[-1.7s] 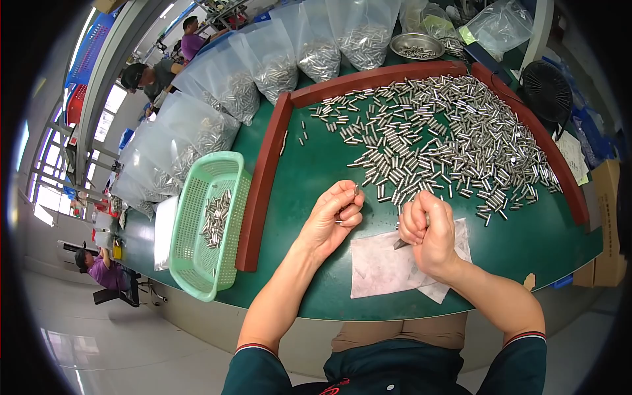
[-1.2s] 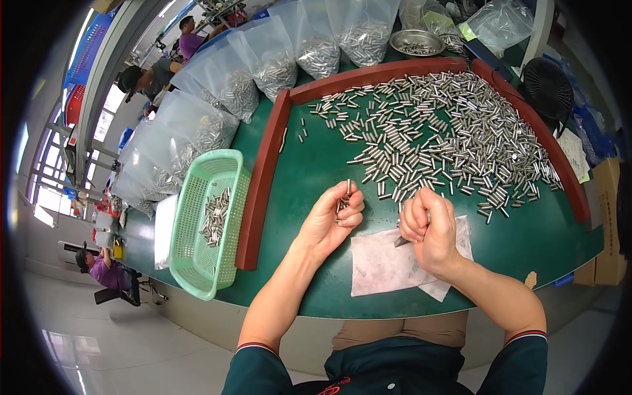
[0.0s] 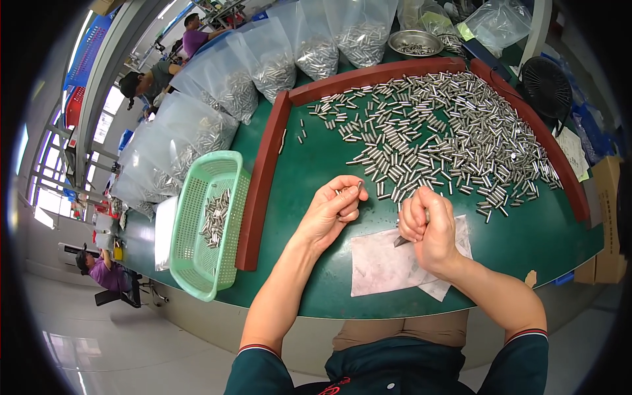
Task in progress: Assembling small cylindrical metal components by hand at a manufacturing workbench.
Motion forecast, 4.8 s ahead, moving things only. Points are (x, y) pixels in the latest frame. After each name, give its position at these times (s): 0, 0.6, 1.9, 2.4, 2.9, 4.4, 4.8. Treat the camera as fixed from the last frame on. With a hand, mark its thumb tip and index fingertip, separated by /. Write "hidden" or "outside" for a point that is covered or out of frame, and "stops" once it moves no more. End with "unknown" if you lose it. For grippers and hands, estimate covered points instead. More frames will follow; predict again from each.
small metal cylinder: hidden hidden hidden (362, 188) (362, 194) (386, 245) (389, 248)
left hand: (352, 187)/(357, 184) (351, 184)/(361, 186) (358, 186)/(364, 186) (357, 190)/(359, 187) (358, 191)/(363, 189) (377, 245)/(372, 243) (374, 243)/(372, 242)

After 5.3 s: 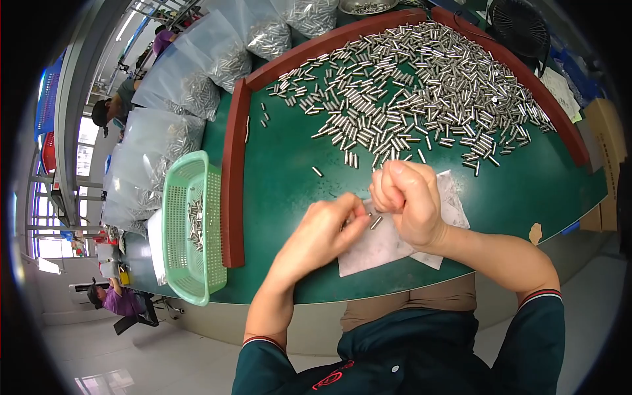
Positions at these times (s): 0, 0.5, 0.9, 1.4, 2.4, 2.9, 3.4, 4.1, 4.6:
handful of small metal cylinders: (345, 223) hidden hidden hidden hidden (309, 182) (310, 181) (312, 180) (319, 176)
small metal cylinder: (317, 171) (317, 171) (317, 171) (328, 166) hidden hidden hidden hidden hidden
small metal cylinder: hidden hidden hidden hidden hidden (346, 157) (350, 162) (330, 168) (337, 166)
left hand: (363, 218)/(356, 217) (366, 207)/(359, 212) (316, 191)/(318, 197) (321, 173)/(323, 160) unknown
right hand: (391, 163)/(401, 203) (393, 156)/(403, 194) stops

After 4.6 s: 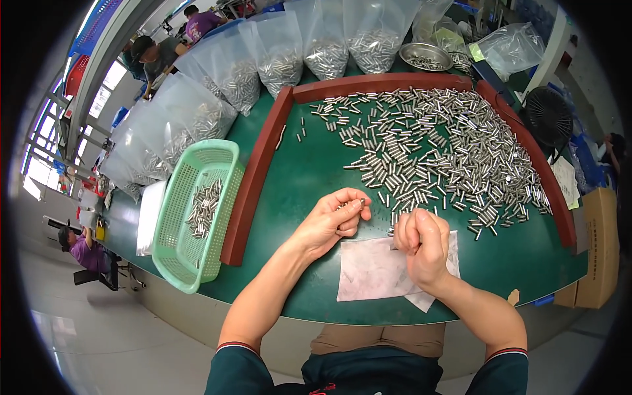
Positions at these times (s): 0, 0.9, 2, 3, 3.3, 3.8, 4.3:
handful of small metal cylinders: (343, 206) hidden (365, 252) (242, 181) hidden hidden hidden
small metal cylinder: (362, 202) (380, 251) (382, 251) hidden hidden hidden hidden
left hand: (357, 203)/(363, 203) (377, 257)/(370, 250) (376, 257)/(368, 251) (247, 160)/(251, 159) (227, 175)/(209, 166) (366, 201)/(384, 189) (366, 210)/(373, 203)
right hand: (416, 213)/(415, 245) (428, 207)/(425, 241) unknown

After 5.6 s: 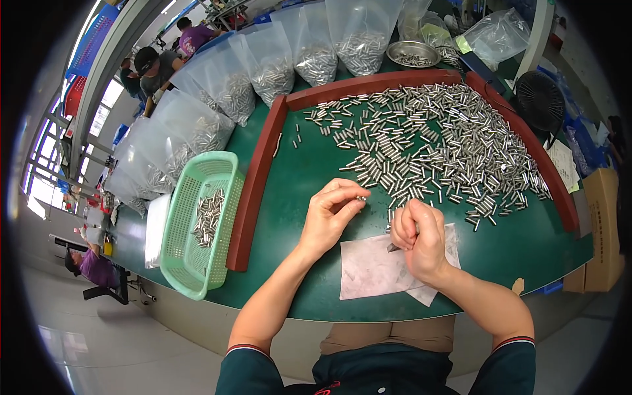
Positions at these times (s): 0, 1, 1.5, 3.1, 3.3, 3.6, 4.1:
small metal cylinders: (361, 198) (373, 249) (374, 248) stops
left hand: (359, 204)/(365, 195) (372, 254)/(368, 248) stops

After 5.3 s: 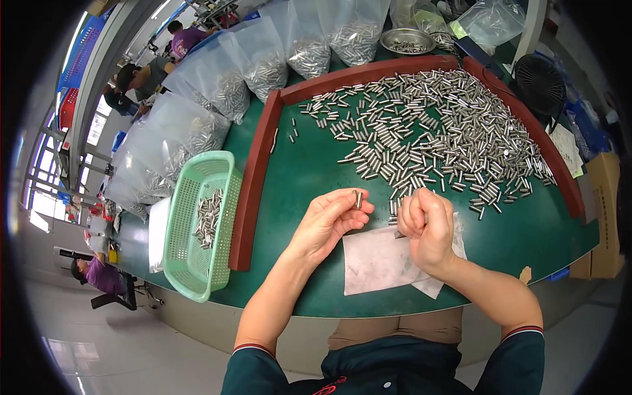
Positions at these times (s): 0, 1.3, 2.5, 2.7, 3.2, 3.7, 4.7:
small metal cylinders: (358, 199) hidden (344, 208) hidden hidden hidden hidden
small metal cylinder: hidden (383, 208) (355, 192) hidden hidden hidden hidden
small metal cylinder: hidden hidden hidden hidden (384, 214) (386, 213) (365, 202)
left hand: (349, 193)/(362, 195) (378, 210)/(376, 207) (348, 186)/(360, 188) (361, 201)/(362, 207) (374, 221)/(376, 214) (377, 219)/(379, 211) (361, 195)/(368, 202)

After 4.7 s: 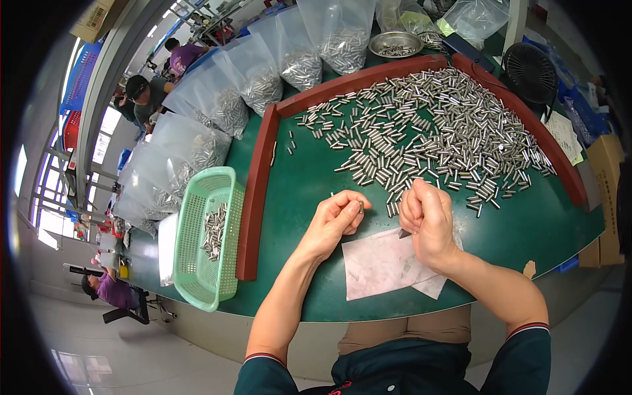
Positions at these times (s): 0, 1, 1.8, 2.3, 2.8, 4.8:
metal deburring blade tool: (405, 233) (393, 238) stops
small metal cylinder: (361, 207) (381, 242) (381, 242) (353, 208) hidden hidden
small metal cylinder: (332, 195) (332, 195) (332, 195) (332, 195) (355, 192) (377, 239)
left hand: (357, 201)/(365, 207) (375, 248)/(367, 245) (376, 247)/(367, 246) (346, 210)/(352, 210) (350, 197)/(346, 191) (373, 241)/(367, 239)
right hand: (413, 182)/(420, 216) (409, 196)/(414, 230) (397, 207)/(404, 238) (403, 197)/(410, 230) (403, 194)/(410, 226) (406, 189)/(412, 222)

